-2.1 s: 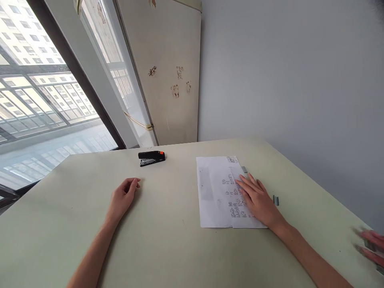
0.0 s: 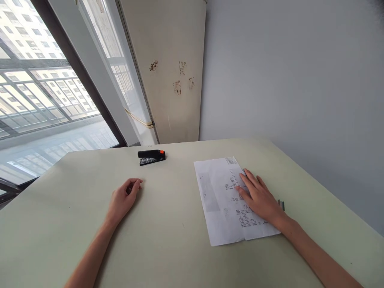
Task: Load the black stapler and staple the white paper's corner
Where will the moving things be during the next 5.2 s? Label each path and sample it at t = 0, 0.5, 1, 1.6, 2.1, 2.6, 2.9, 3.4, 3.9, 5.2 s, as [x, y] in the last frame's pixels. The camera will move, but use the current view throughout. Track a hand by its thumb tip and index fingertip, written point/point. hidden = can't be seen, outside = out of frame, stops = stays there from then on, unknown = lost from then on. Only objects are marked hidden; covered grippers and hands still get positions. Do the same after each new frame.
black stapler with orange button: [152, 156] [152, 156] [152, 156] [152, 156] [152, 156] [152, 156] [152, 156] [152, 156] [154, 154] [224, 196]
white printed paper: [228, 200] [221, 204] [219, 204] [213, 206] [197, 213] [154, 210] [153, 210] [150, 210] stops
silver strip of staples: hidden hidden hidden [236, 177] [216, 190] [179, 189] stops
left hand: [140, 182]/[141, 185] [186, 206]/[190, 196] [193, 214]/[201, 202] [189, 209]/[195, 198] [178, 208]/[182, 191] [138, 206]/[142, 190] [139, 203]/[139, 188] [137, 180]/[137, 173] [152, 155]/[149, 149] [222, 199]/[218, 194]
right hand: [238, 187]/[238, 173] [233, 188]/[233, 176] [238, 180]/[233, 173] [241, 180]/[239, 179] [223, 192]/[220, 190] [225, 194]/[221, 196] [226, 195]/[222, 197] [226, 195]/[221, 198] [226, 195]/[222, 198] [258, 169]/[256, 170]

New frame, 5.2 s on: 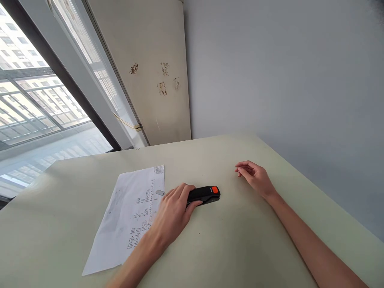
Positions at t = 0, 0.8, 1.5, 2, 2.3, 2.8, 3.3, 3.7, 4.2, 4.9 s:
silver strip of staples: [160, 193] [160, 193] [160, 193] [160, 193] [160, 194] [180, 196] [183, 197] stops
left hand: [199, 199]/[196, 194] [192, 208]/[189, 193] [189, 204]/[189, 203] [168, 201]/[170, 189] [159, 194]/[160, 194] [175, 199]/[181, 197] [177, 201]/[185, 197] [177, 199]/[185, 196] [177, 200]/[187, 196] [177, 200]/[183, 199]
right hand: [238, 166]/[237, 168] [216, 181]/[214, 187] [207, 199]/[206, 194] [210, 197]/[211, 192] [209, 198]/[210, 193] [209, 200]/[208, 196] stops

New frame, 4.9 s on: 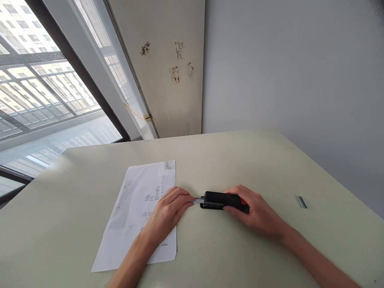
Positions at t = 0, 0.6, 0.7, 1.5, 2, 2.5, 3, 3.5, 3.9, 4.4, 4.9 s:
black stapler with orange button: [224, 201] [224, 201] [223, 200] [226, 207] [226, 206] [225, 206] [224, 204] [224, 209] [222, 210] [221, 208] [221, 212]
white printed paper: [143, 211] [143, 211] [143, 211] [143, 211] [143, 211] [143, 211] [143, 211] [143, 211] [143, 211] [143, 211] [156, 226]
silver strip of staples: [197, 200] [192, 194] [194, 196] [219, 224] [196, 206] [196, 205] [195, 204] hidden hidden hidden hidden
left hand: [191, 202]/[197, 201] [190, 198]/[192, 192] [193, 199]/[194, 192] [211, 223]/[215, 217] [193, 207]/[195, 204] [193, 207]/[197, 204] [195, 208]/[188, 212] [207, 217]/[200, 224] [205, 217]/[201, 224] [206, 215]/[199, 221] [161, 172]/[159, 170]
right hand: [226, 206]/[223, 199] [226, 207]/[222, 196] [226, 209]/[222, 192] [227, 223]/[224, 228] [231, 206]/[224, 197] [227, 211]/[221, 200] [241, 188]/[225, 193] [238, 187]/[223, 195] [237, 192]/[226, 202] [230, 196]/[222, 199] [220, 216]/[217, 207]

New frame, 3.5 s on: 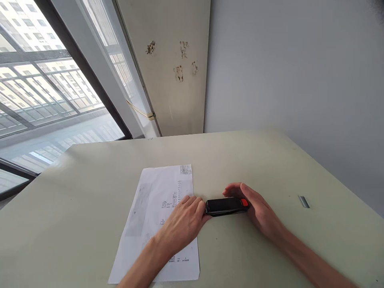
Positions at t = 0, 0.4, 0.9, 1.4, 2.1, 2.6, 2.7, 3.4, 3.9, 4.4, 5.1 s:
black stapler with orange button: [227, 206] [225, 207] [224, 205] [224, 208] [227, 203] [228, 201] [228, 201] [225, 208] [212, 210] [209, 212] [210, 213]
white printed paper: [161, 219] [161, 219] [161, 219] [160, 219] [178, 258] [182, 260] [183, 262] [189, 263] stops
left hand: [210, 214]/[203, 220] [208, 214]/[204, 221] [209, 212]/[202, 217] [164, 169]/[162, 167] [179, 198]/[172, 199] [180, 204]/[174, 202] [180, 205]/[176, 201] [210, 237]/[205, 209] stops
right hand: [242, 185]/[226, 193] [240, 190]/[229, 200] [234, 194]/[225, 197] [224, 212]/[220, 204] [223, 207]/[222, 199] [223, 206]/[223, 197] [223, 207]/[223, 197] [222, 215]/[222, 206] [200, 191]/[199, 185] [196, 193]/[196, 187] [197, 193]/[198, 187]

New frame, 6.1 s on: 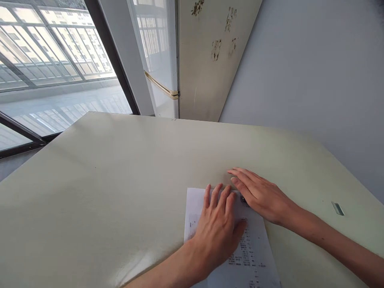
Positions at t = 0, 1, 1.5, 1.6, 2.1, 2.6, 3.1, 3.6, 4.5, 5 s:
black stapler with orange button: [245, 200] [245, 202] [281, 200] [281, 199] [265, 195] [265, 195] [265, 195] [255, 190] [211, 178] [215, 182]
white printed paper: [228, 245] [228, 245] [228, 245] [228, 245] [225, 249] [220, 257] [279, 264] [329, 249] [276, 193] [287, 190]
left hand: [242, 222]/[242, 195] [242, 221]/[242, 194] [234, 218]/[232, 192] [233, 216]/[231, 191] [220, 193]/[212, 192] [216, 189]/[203, 201] [222, 187]/[217, 200] [255, 193]/[248, 186] [212, 182]/[205, 175] [218, 185]/[211, 178]
right hand: [234, 179]/[228, 173] [233, 180]/[227, 175] [230, 182]/[226, 170] [228, 182]/[225, 170] [267, 179]/[252, 170] [296, 242]/[283, 225] [335, 249]/[316, 243] [375, 219]/[357, 214] [265, 171]/[264, 160] [278, 168]/[276, 155]

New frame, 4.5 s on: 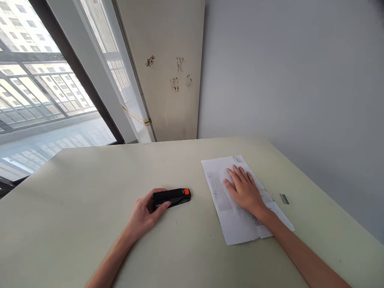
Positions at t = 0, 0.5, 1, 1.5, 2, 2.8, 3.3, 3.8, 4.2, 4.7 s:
black stapler with orange button: [171, 198] [175, 200] [188, 205] [189, 205] [190, 205] [189, 207] [189, 210] [187, 227] [193, 214] [198, 200]
silver strip of staples: hidden hidden hidden hidden hidden [166, 210] [164, 210] [163, 211] [162, 212] [155, 212]
left hand: [170, 201]/[168, 195] [176, 203]/[174, 197] [185, 222]/[184, 196] [156, 189]/[171, 188] [153, 189]/[171, 189] [158, 189]/[175, 199] [151, 187]/[167, 192] [165, 203]/[174, 201] [162, 200]/[166, 199] [170, 200]/[168, 189]
right hand: [226, 181]/[227, 170] [229, 177]/[230, 165] [207, 198]/[201, 196] [206, 195]/[201, 200] [206, 194]/[201, 200] [197, 212]/[197, 201] [194, 215]/[196, 215] [198, 217]/[192, 235] [202, 212]/[192, 219] [204, 207]/[206, 197]

